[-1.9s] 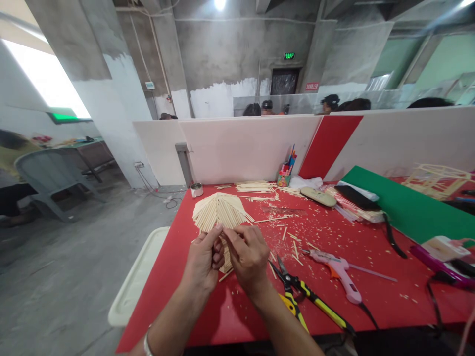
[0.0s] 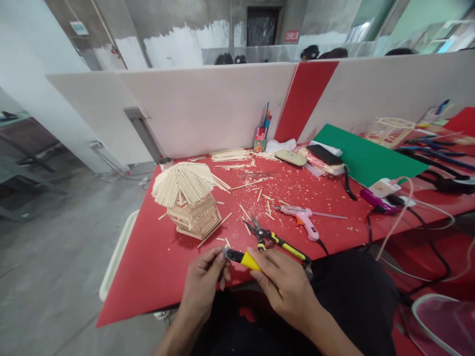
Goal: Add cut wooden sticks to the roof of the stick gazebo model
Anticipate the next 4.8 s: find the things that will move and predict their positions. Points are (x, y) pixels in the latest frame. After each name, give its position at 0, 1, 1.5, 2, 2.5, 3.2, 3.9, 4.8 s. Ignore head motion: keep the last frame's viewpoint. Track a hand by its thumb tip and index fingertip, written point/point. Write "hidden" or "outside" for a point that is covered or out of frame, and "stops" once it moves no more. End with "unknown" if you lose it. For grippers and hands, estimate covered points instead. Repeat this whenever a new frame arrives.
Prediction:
yellow utility knife: (246, 260) (236, 272) (238, 277) (235, 245) (242, 250) (251, 257) stops
short wooden stick: (225, 251) (213, 261) (213, 268) (198, 259) (188, 238) (176, 202) (180, 198) (187, 224)
left hand: (230, 252)/(231, 262) (217, 266)/(218, 263) (215, 275)/(217, 274) (205, 267)/(206, 266) (190, 241)/(189, 252) (175, 205)/(173, 220) (180, 195)/(173, 215) (188, 229)/(190, 239)
right hand: (257, 272)/(247, 251) (250, 285)/(236, 264) (249, 288)/(236, 268) (248, 252)/(247, 238) (199, 259)/(192, 254) (187, 215)/(181, 213) (191, 210)/(186, 206) (194, 239)/(187, 233)

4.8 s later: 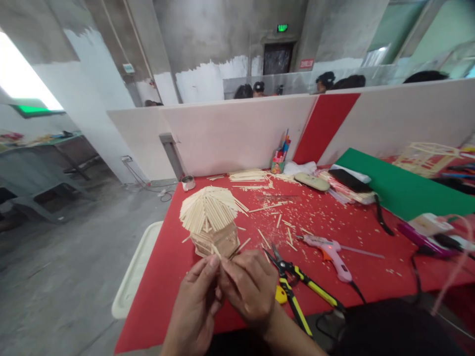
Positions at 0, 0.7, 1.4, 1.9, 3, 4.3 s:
yellow utility knife: (281, 294) (251, 266) (269, 284) (296, 249) (266, 270) (266, 270)
yellow and black snips: (286, 272) (286, 272) (286, 272) (286, 272) (291, 276) (300, 290)
short wooden stick: (216, 251) (240, 268) (246, 267) (250, 291) (251, 266) (260, 272)
left hand: (219, 257)/(217, 266) (245, 274)/(244, 272) (248, 271)/(248, 279) (252, 295)/(251, 315) (253, 268)/(253, 269) (263, 274)/(264, 282)
right hand: (223, 268)/(218, 262) (266, 282)/(259, 263) (278, 298)/(270, 273) (327, 262)/(319, 246) (310, 309)/(302, 269) (308, 312)/(290, 287)

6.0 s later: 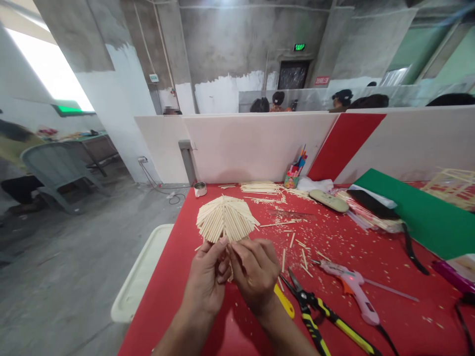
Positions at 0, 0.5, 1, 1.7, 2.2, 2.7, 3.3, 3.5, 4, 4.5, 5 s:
pink hot glue gun: (352, 282) (352, 282) (352, 282) (352, 282) (352, 282) (352, 282) (352, 282) (352, 282) (352, 282) (352, 281) (319, 216)
short wooden stick: (225, 235) (227, 233) (227, 232) (226, 234) (225, 237) (227, 232) (228, 231) (228, 231) (233, 264) (239, 265) (208, 261)
left hand: (229, 237)/(221, 249) (229, 230)/(221, 251) (230, 231)/(222, 253) (229, 232)/(222, 252) (226, 240)/(220, 255) (230, 230)/(223, 247) (230, 229)/(223, 246) (230, 230)/(223, 247) (238, 270)/(229, 278) (246, 272)/(238, 267) (214, 266)/(211, 264)
right hand: (233, 250)/(231, 246) (236, 248)/(231, 242) (235, 246)/(234, 239) (237, 249)/(229, 239) (233, 248)/(230, 241) (235, 246)/(230, 238) (236, 245)/(231, 242) (235, 244)/(232, 241) (240, 285)/(239, 280) (352, 293)/(361, 287) (321, 245)/(319, 235)

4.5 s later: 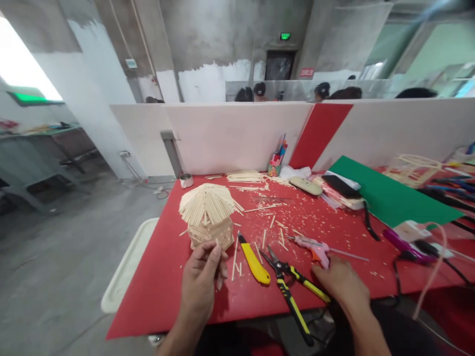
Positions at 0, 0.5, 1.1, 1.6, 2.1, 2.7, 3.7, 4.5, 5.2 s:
pink hot glue gun: (319, 251) (286, 193) (219, 196) (218, 200) (218, 202) (212, 199) (220, 195) (221, 194) (224, 195)
short wooden stick: (217, 242) (190, 243) (181, 233) (181, 236) (180, 237) (187, 228) (187, 221) (189, 226) (189, 226)
left hand: (222, 247)/(217, 245) (196, 246)/(193, 246) (186, 238)/(188, 248) (187, 241)/(189, 249) (183, 239)/(189, 250) (186, 231)/(195, 241) (188, 222)/(189, 238) (188, 231)/(190, 235) (188, 231)/(190, 236)
right hand: (318, 261)/(326, 256) (284, 217)/(285, 210) (222, 208)/(225, 192) (221, 209)/(225, 196) (222, 210)/(225, 198) (220, 206)/(216, 193) (224, 202)/(226, 189) (223, 204)/(223, 189) (224, 205)/(229, 192)

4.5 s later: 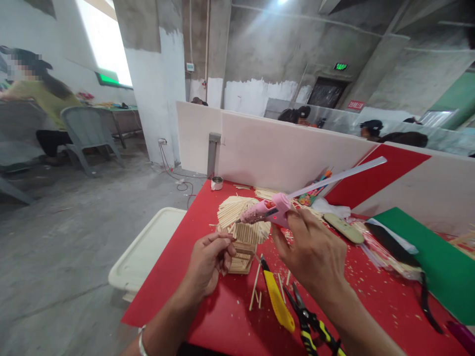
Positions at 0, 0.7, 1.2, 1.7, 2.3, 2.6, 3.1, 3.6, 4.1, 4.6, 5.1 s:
pink hot glue gun: (273, 211) (274, 212) (276, 215) (279, 219) (292, 225) (288, 227) (349, 292) (352, 295) (359, 307) stops
short wooden stick: (234, 233) (233, 233) (233, 235) (233, 234) (233, 236) (235, 238) (277, 293) (277, 290) hidden hidden hidden
short wooden stick: hidden hidden hidden hidden hidden hidden hidden hidden hidden (309, 245) (268, 259)
left hand: (233, 238)/(233, 242) (234, 238)/(231, 243) (233, 239)/(232, 243) (234, 238)/(233, 243) (234, 239)/(232, 241) (234, 237)/(233, 237) (279, 294)/(274, 300) (283, 298)/(273, 308) (229, 265)/(224, 265) (235, 274)/(235, 277) (269, 271)/(266, 271)
right hand: (278, 223)/(282, 208) (278, 224)/(285, 212) (276, 228)/(285, 219) (276, 233)/(285, 228) (282, 237)/(294, 246) (277, 240)/(292, 240) (362, 313)/(363, 308) (361, 304)/(351, 294) (318, 251)/(320, 250) (309, 244)/(311, 245) (273, 259)/(268, 256)

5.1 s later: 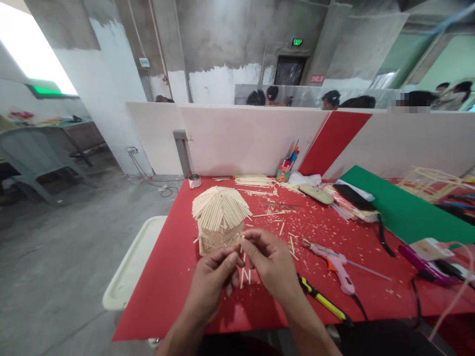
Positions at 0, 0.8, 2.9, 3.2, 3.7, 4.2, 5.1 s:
yellow and black snips: (304, 285) (304, 285) (297, 292) (290, 292) (288, 293) (290, 293) (284, 291)
short wooden stick: (239, 243) (225, 231) (271, 262) (272, 263) stops
left hand: (240, 254)/(241, 255) (228, 238)/(226, 245) (278, 262)/(272, 266) (279, 263)/(270, 266) (280, 268)/(272, 267) stops
right hand: (242, 242)/(239, 240) (238, 245)/(233, 241) (317, 337)/(302, 283) (315, 344)/(300, 288) (312, 346)/(302, 291) (312, 343)/(303, 290) (304, 344)/(300, 290)

